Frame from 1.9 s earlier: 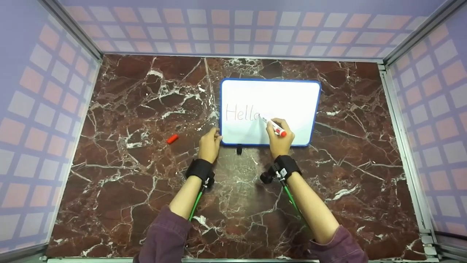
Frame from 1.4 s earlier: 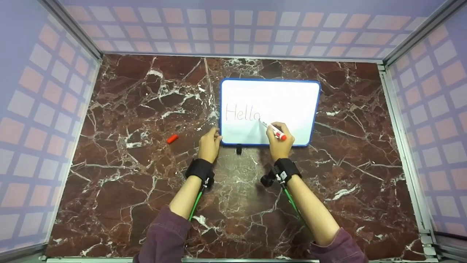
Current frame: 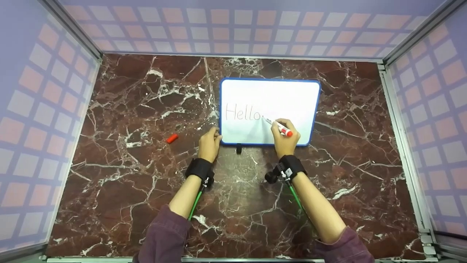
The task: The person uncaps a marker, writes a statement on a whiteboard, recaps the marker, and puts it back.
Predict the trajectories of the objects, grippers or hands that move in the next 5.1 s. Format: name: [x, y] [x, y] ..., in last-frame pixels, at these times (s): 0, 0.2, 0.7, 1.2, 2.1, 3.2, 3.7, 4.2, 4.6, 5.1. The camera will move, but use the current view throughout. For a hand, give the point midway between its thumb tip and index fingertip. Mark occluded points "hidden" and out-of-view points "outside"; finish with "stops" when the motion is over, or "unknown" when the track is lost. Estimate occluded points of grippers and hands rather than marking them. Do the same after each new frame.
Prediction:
white marker with red end: [280, 127] [279, 128] [277, 130] [284, 123] [283, 126] [287, 125] [287, 127] [287, 130] [289, 127] [291, 125]
right hand: [273, 120] [273, 121] [272, 122] [278, 116] [277, 119] [280, 117] [281, 120] [281, 122] [283, 120] [284, 117]

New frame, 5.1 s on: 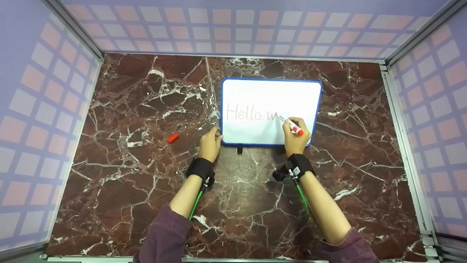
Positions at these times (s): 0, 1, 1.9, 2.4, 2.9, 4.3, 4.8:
right hand: [285, 117] [288, 122] [292, 120] [291, 123] [288, 124] [294, 122] [294, 123]

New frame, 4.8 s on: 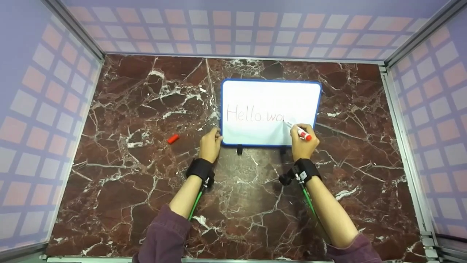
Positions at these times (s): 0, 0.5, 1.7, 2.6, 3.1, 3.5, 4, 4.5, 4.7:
white marker with red end: [299, 131] [301, 127] [307, 124] [306, 131] [307, 132] [314, 130] stops
right hand: [293, 124] [295, 119] [301, 115] [301, 124] [301, 125] [308, 123] [309, 120] [306, 124] [307, 125]

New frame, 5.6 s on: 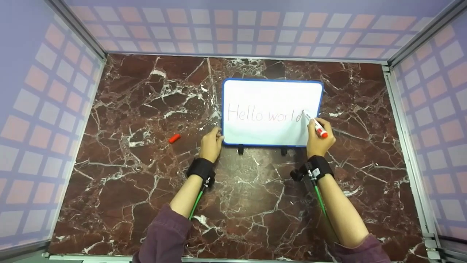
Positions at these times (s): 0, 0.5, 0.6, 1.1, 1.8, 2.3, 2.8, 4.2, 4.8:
white marker with red end: [317, 126] [316, 129] [317, 130] [317, 133] [325, 123] [323, 127] hidden [328, 130] [326, 131]
left hand: [220, 130] [220, 130] [220, 131] [220, 131] [220, 130] [220, 131] [220, 131] [176, 133] [181, 133]
right hand: [311, 117] [312, 121] [312, 121] [312, 125] [321, 114] [318, 118] unknown

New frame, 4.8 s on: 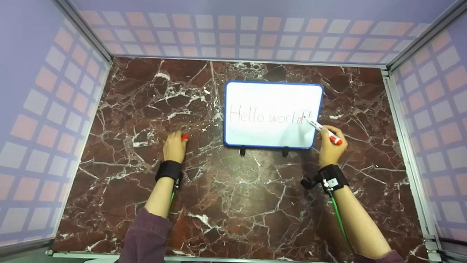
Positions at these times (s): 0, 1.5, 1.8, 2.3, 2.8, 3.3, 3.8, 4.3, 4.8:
white marker with red end: [326, 132] [278, 143] [277, 142] [279, 143] [280, 142] [293, 135] [333, 125] [328, 143] [322, 154]
red marker cap: [185, 137] [251, 138] [255, 140] [259, 141] [260, 140] [276, 126] [328, 108] [327, 128] [321, 139]
left hand: [184, 134] [252, 136] [256, 138] [260, 139] [260, 137] [249, 123] [202, 112] [189, 117] [188, 121]
right hand: [321, 124] [277, 137] [277, 138] [279, 139] [277, 139] [293, 135] [329, 126] [326, 144] [320, 153]

